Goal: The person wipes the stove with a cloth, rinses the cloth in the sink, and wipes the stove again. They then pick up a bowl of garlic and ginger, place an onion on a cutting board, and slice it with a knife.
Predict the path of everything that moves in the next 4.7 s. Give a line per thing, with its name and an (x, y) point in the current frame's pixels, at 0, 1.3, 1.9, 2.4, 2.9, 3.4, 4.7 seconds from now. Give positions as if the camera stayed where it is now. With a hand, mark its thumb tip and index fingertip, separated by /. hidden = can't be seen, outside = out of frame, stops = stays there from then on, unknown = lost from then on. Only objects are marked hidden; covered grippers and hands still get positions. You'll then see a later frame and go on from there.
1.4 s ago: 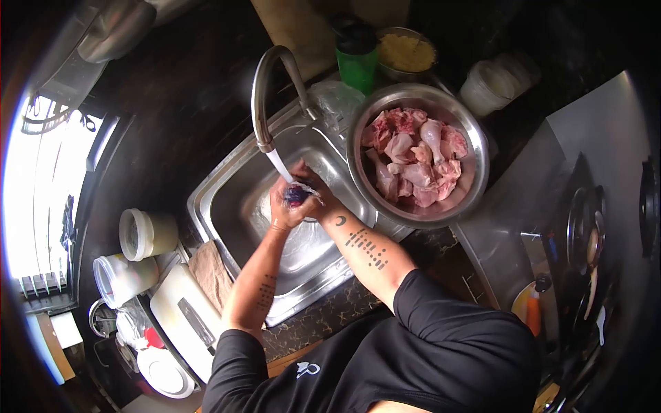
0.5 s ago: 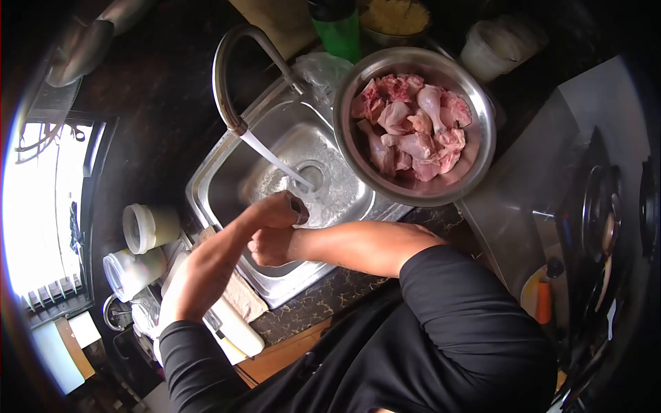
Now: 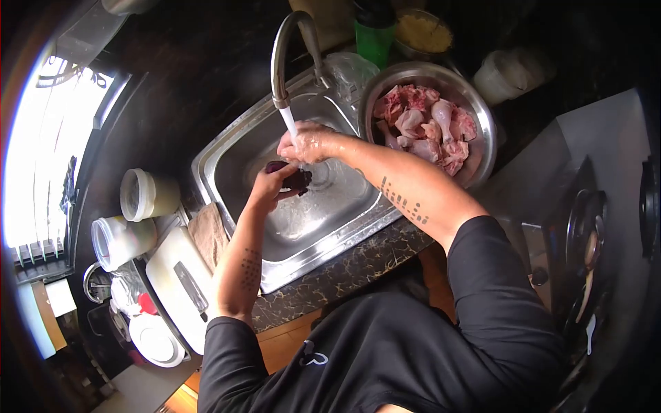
red and navy striped cloth: (290, 178) hidden (297, 158) (268, 190) (237, 229) (259, 219) (258, 246)
chrome gooseneck faucet: (294, 19) (294, 19) (294, 19) (294, 19) (294, 19) (294, 19) (304, 28)
left hand: (289, 160)/(292, 166) (318, 152)/(314, 138) (306, 150)/(293, 148) (267, 163)/(278, 154) (286, 204)/(297, 203) (254, 195)/(268, 211) (249, 254)/(239, 252)
right hand: (282, 154)/(283, 153) (283, 131)/(292, 124) (310, 143)/(299, 144) (257, 159)/(256, 158) (240, 255)/(246, 252) (263, 228)/(268, 231) (311, 93)/(312, 86)

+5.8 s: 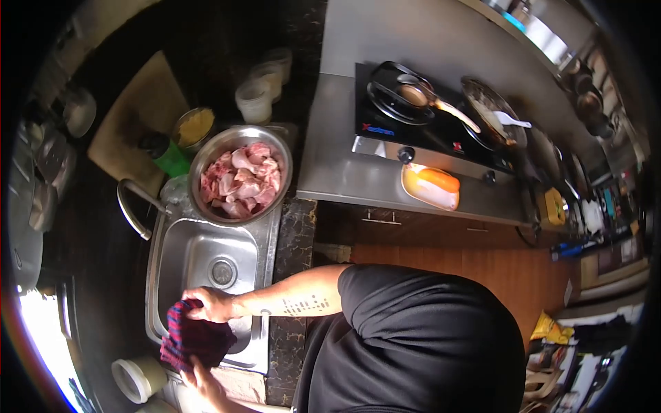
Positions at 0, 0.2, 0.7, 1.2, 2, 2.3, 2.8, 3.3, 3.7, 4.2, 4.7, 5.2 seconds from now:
red and navy striped cloth: (196, 337) (192, 340) (231, 320) (288, 211) (370, 176) (333, 166) (335, 139) (331, 123) (340, 100) (337, 99) (342, 89) (349, 76)
small tray with a carrot: (431, 187) (431, 187) (431, 187) (429, 186) (439, 199) (443, 199) (449, 199) (443, 195) stops
left hand: (190, 360)/(180, 351) (173, 372)/(163, 355) (229, 300)/(209, 285) (273, 229)/(255, 214) (399, 188)/(384, 195) (362, 172)/(338, 188) (378, 147)/(356, 120) (360, 121)/(348, 148) (358, 80)/(360, 95) (351, 82)/(356, 93) (372, 93)/(364, 97) (370, 77)/(364, 82)
right hand: (187, 317)/(184, 308) (176, 320)/(164, 305) (196, 289)/(187, 269) (448, 196)/(454, 184) (471, 202)/(468, 192) (471, 203)/(469, 191) (476, 208)/(474, 200) (410, 129)/(407, 123) (404, 135)/(398, 122) stops

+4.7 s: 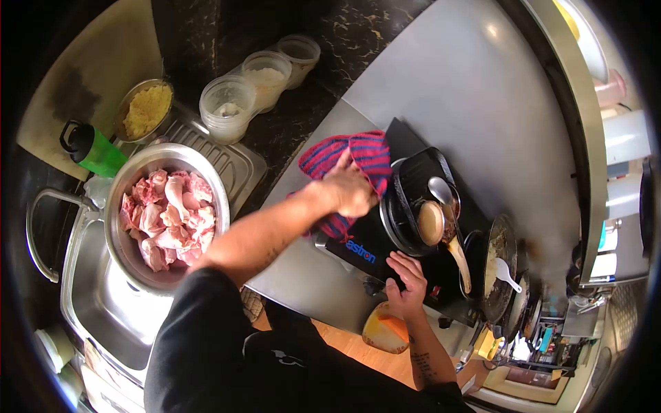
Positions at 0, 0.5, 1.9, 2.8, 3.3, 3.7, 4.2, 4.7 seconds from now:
red and navy striped cloth: (349, 165) (373, 138) (304, 183) (310, 182) (282, 264) stops
left hand: (385, 194)/(373, 183) (398, 156)/(387, 153) (317, 215)/(322, 199) (327, 215)/(336, 198) (302, 299)/(303, 273) (307, 306)/(305, 281) (213, 298)/(198, 289) (164, 286)/(143, 290)
right hand: (391, 280)/(391, 259) (393, 278)/(391, 259) (396, 284)/(392, 266) (399, 279)/(394, 264) (435, 324)/(439, 312) (359, 374)/(354, 369) (238, 245)/(232, 232) (161, 135)/(163, 129)

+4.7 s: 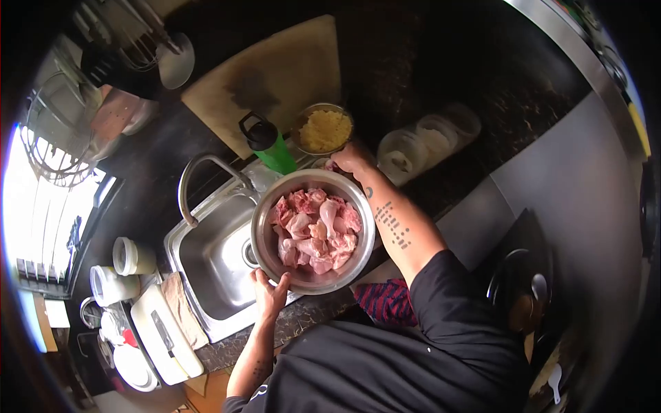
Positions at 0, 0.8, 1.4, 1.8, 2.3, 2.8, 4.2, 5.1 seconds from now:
steel bowl of raw chicken: (313, 231) (306, 236) (319, 220) stops
small bowl of garlic and ginger: hidden (342, 166) (295, 228) (250, 315) (232, 351) (220, 355) stops
peeled red onion: hidden hidden (300, 214) (245, 303) (223, 346) (208, 355) (157, 359) (156, 356)
cleaver with a pale handle: (163, 332) (163, 332) (163, 332) (163, 332) (163, 332) (163, 332) (166, 336) (159, 358)
left hand: (287, 276)/(265, 270) (287, 280)/(274, 276) (298, 275)/(295, 270) (239, 332)/(237, 317) (228, 363)/(224, 354) (213, 366)/(210, 357) (161, 364)/(155, 360) (160, 360)/(155, 357)
right hand: (330, 160)/(332, 155) (347, 161)/(352, 167) (297, 227)/(300, 215) (245, 312)/(247, 302) (225, 350)/(224, 344) (210, 359)/(206, 349) (169, 359)/(164, 350) (165, 375)/(164, 372)

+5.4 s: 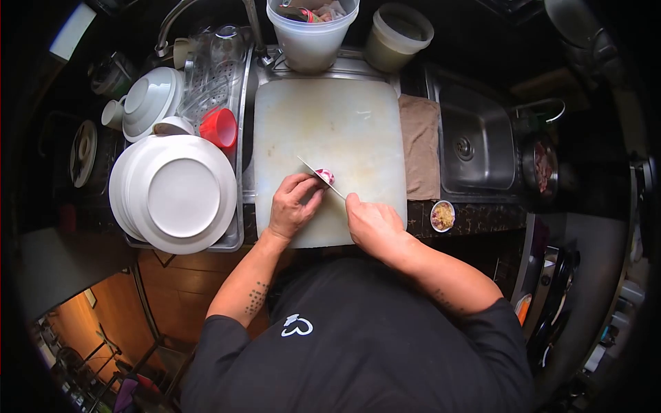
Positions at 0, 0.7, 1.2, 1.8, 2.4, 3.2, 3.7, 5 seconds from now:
peeled red onion: (323, 178) (342, 157) (330, 171) (314, 189) (348, 206) (344, 206) (343, 207) (348, 192)
cleaver with a pale handle: (323, 179) (515, 194) (473, 192) (362, 190) (355, 195) (338, 186) (335, 189) (331, 184)
left hand: (320, 191)/(317, 182) (344, 166)/(349, 145) (347, 185)/(348, 150) (305, 193)/(307, 182) (342, 214)/(350, 206) (341, 213)/(341, 210) (335, 214)/(340, 211) (331, 216)/(331, 216)
right hand: (356, 215)/(358, 208) (513, 229)/(505, 223) (484, 227)/(474, 226) (391, 218)/(395, 218) (386, 226)/(390, 223) (369, 229)/(374, 224) (366, 232)/(369, 228) (362, 227)/(365, 223)

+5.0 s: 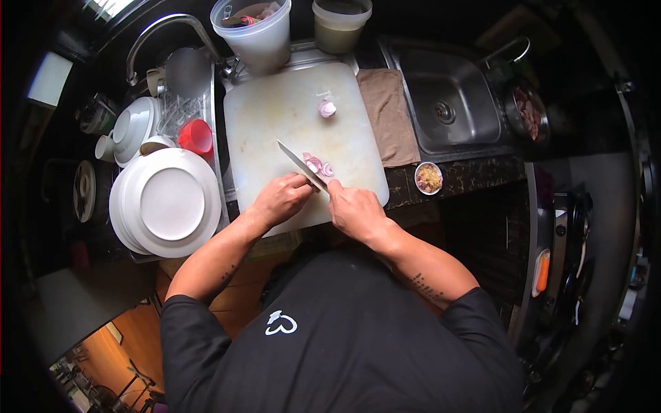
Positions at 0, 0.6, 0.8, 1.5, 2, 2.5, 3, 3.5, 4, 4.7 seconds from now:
peeled red onion: (318, 168) (316, 169) (316, 168) (321, 167) (330, 174) (324, 164) (327, 171) (327, 172) (327, 173) hidden
cleaver with a pale handle: (303, 165) (303, 172) (300, 163) (333, 147) (345, 177) (382, 156) (363, 149) (375, 150) (342, 154) (342, 160)
left hand: (307, 194)/(307, 194) (305, 196)/(304, 195) (305, 194)/(311, 189) (320, 183)/(312, 148) (339, 220)/(344, 177) (324, 190)/(317, 148) (328, 192)/(319, 145) (350, 188)/(357, 174) (324, 191)/(324, 164) (326, 176)/(331, 161)
right hand: (337, 198)/(339, 193) (332, 206)/(337, 200) (330, 194)/(335, 189) (367, 189)/(368, 172) (366, 201)/(368, 192) (417, 200)/(413, 185) (396, 189)/(391, 175) (394, 198)/(395, 181) (366, 189)/(367, 176) (369, 181)/(368, 191)

